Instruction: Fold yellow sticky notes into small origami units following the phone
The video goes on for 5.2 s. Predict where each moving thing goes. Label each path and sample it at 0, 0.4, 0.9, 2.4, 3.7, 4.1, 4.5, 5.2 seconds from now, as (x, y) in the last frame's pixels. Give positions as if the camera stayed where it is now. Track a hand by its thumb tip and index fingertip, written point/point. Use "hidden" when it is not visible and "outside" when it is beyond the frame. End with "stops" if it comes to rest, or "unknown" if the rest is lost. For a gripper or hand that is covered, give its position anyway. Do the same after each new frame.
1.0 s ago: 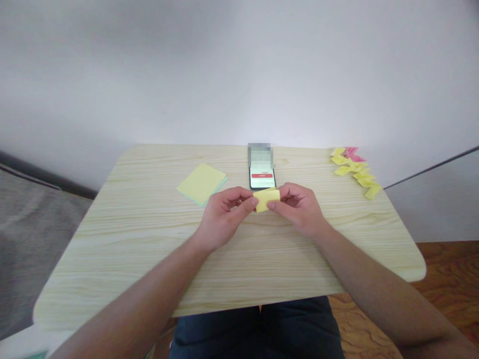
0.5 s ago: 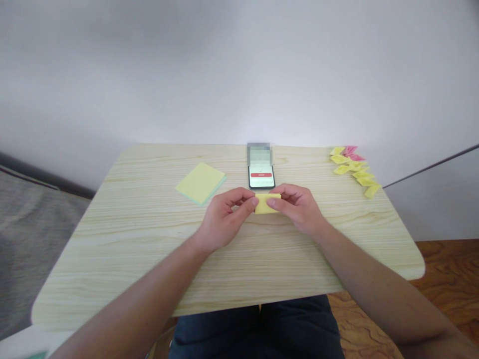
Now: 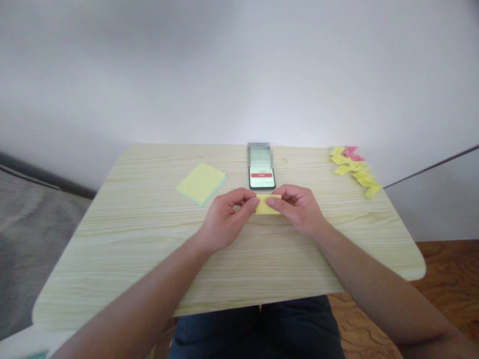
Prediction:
right hand: (267, 201)/(272, 206) (268, 202)/(267, 204) (267, 201)/(267, 205) (269, 201)/(263, 205) (269, 204)/(267, 204) (270, 199)/(272, 204) (271, 196)/(272, 200) (276, 191)/(275, 196)

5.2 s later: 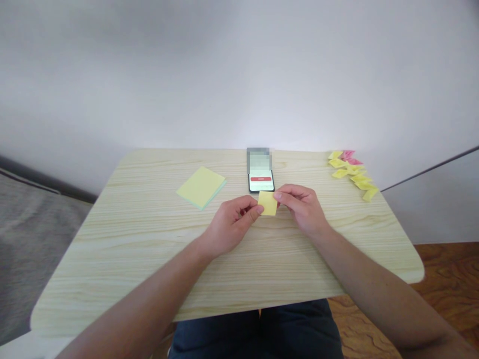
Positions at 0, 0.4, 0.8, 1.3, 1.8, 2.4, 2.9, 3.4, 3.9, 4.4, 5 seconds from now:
folded yellow sticky note: (267, 203) (267, 202) (265, 219) (267, 220) (262, 207) (262, 199) (263, 203) (261, 200) (256, 201) (258, 226) (262, 229)
left hand: (264, 208)/(256, 219) (263, 209)/(256, 218) (262, 207)/(260, 215) (262, 210)/(262, 216) (256, 202)/(255, 206) (253, 195)/(254, 200) (260, 203)/(255, 202) (253, 204)/(252, 191) (254, 207)/(252, 201) (254, 225)/(262, 219) (252, 249)/(263, 242)
right hand: (275, 195)/(274, 199) (275, 194)/(273, 198) (268, 207)/(270, 212) (266, 208)/(266, 212) (267, 207)/(268, 190) (269, 208)/(269, 199) (270, 209)/(270, 211) (270, 209)/(270, 209) (270, 216)/(262, 208) (277, 232)/(265, 238) (279, 239)/(273, 236)

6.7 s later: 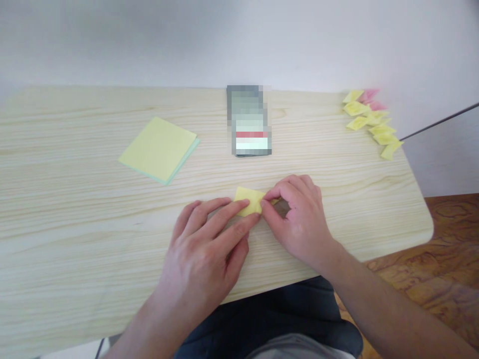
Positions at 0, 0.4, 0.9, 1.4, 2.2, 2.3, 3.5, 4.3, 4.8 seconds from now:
left hand: (243, 236)/(260, 218) (243, 236)/(260, 219) (244, 239)/(261, 221) (245, 240)/(262, 222) (249, 240)/(267, 219) (248, 241)/(267, 220) (242, 237)/(256, 223) (235, 223)/(252, 209) (237, 225)/(251, 216)
right hand: (266, 201)/(269, 204) (267, 201)/(269, 204) (269, 201)/(269, 198) (274, 204)/(273, 202) (275, 201)/(277, 193) (275, 200)/(276, 196) (266, 209)/(273, 197) stops

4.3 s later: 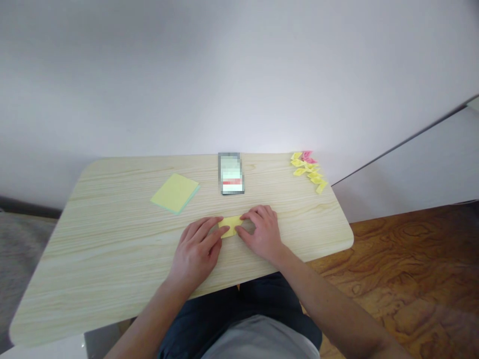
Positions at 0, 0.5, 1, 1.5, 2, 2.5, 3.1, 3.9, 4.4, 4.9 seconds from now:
left hand: (219, 239)/(230, 229) (220, 240)/(229, 233) (223, 241)/(230, 235) (223, 241)/(230, 234) (226, 238)/(232, 234) (229, 232)/(231, 231) (231, 228)/(232, 229) (230, 226)/(228, 224) (227, 227)/(230, 226) (226, 227)/(229, 227)
right hand: (238, 228)/(242, 220) (239, 227)/(242, 220) (241, 225)/(241, 219) (241, 225)/(240, 219) (241, 226)/(240, 225) (245, 231)/(240, 231) (240, 232)/(241, 234) (239, 230)/(240, 231) (239, 230)/(238, 230) (238, 233)/(236, 229)

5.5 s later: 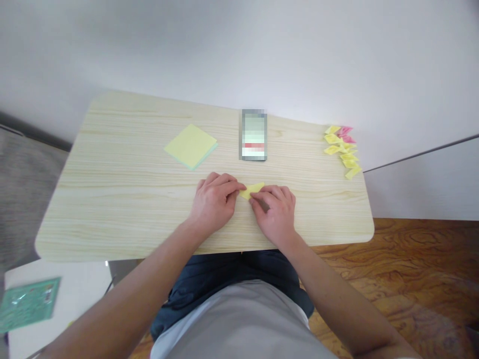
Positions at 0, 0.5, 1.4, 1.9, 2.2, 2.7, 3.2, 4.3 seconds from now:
folded yellow sticky note: (251, 190) (252, 191) (249, 191) (251, 191) (251, 193) (248, 194) (265, 162) (251, 164)
left hand: (236, 191)/(245, 190) (234, 193)/(246, 193) (239, 190)/(242, 183) (240, 192)/(241, 191) (241, 192)/(242, 192) (248, 189)/(249, 186) (262, 160)/(258, 166) (251, 157)/(249, 148)
right hand: (253, 199)/(251, 197) (256, 200)/(251, 197) (256, 196)/(257, 184) (255, 198)/(256, 188) (254, 199)/(256, 188) (254, 199)/(257, 194) (264, 165)/(271, 169) (257, 172)/(259, 163)

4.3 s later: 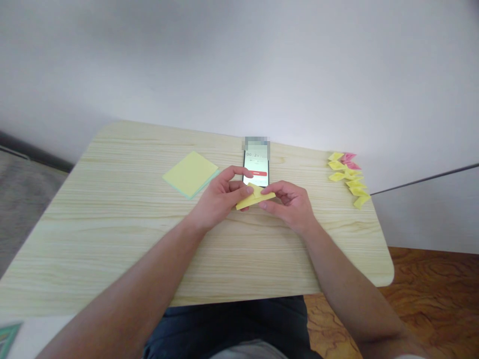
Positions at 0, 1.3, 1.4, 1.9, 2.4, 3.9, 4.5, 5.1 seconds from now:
folded yellow sticky note: (254, 196) (257, 191) (258, 191) (259, 192) (260, 191) (265, 193) (260, 189) (267, 193)
left hand: (255, 190)/(254, 179) (257, 194)/(255, 194) (258, 195)/(256, 194) (259, 196)/(256, 195) (259, 196)/(256, 194) (259, 195)/(256, 200) (254, 188)/(250, 197) (257, 192)/(252, 203)
right hand: (261, 205)/(263, 194) (263, 201)/(264, 194) (263, 200)/(264, 196) (264, 198)/(268, 197) (264, 198)/(263, 185) (262, 199)/(265, 205) (268, 195)/(267, 207) (264, 199)/(263, 205)

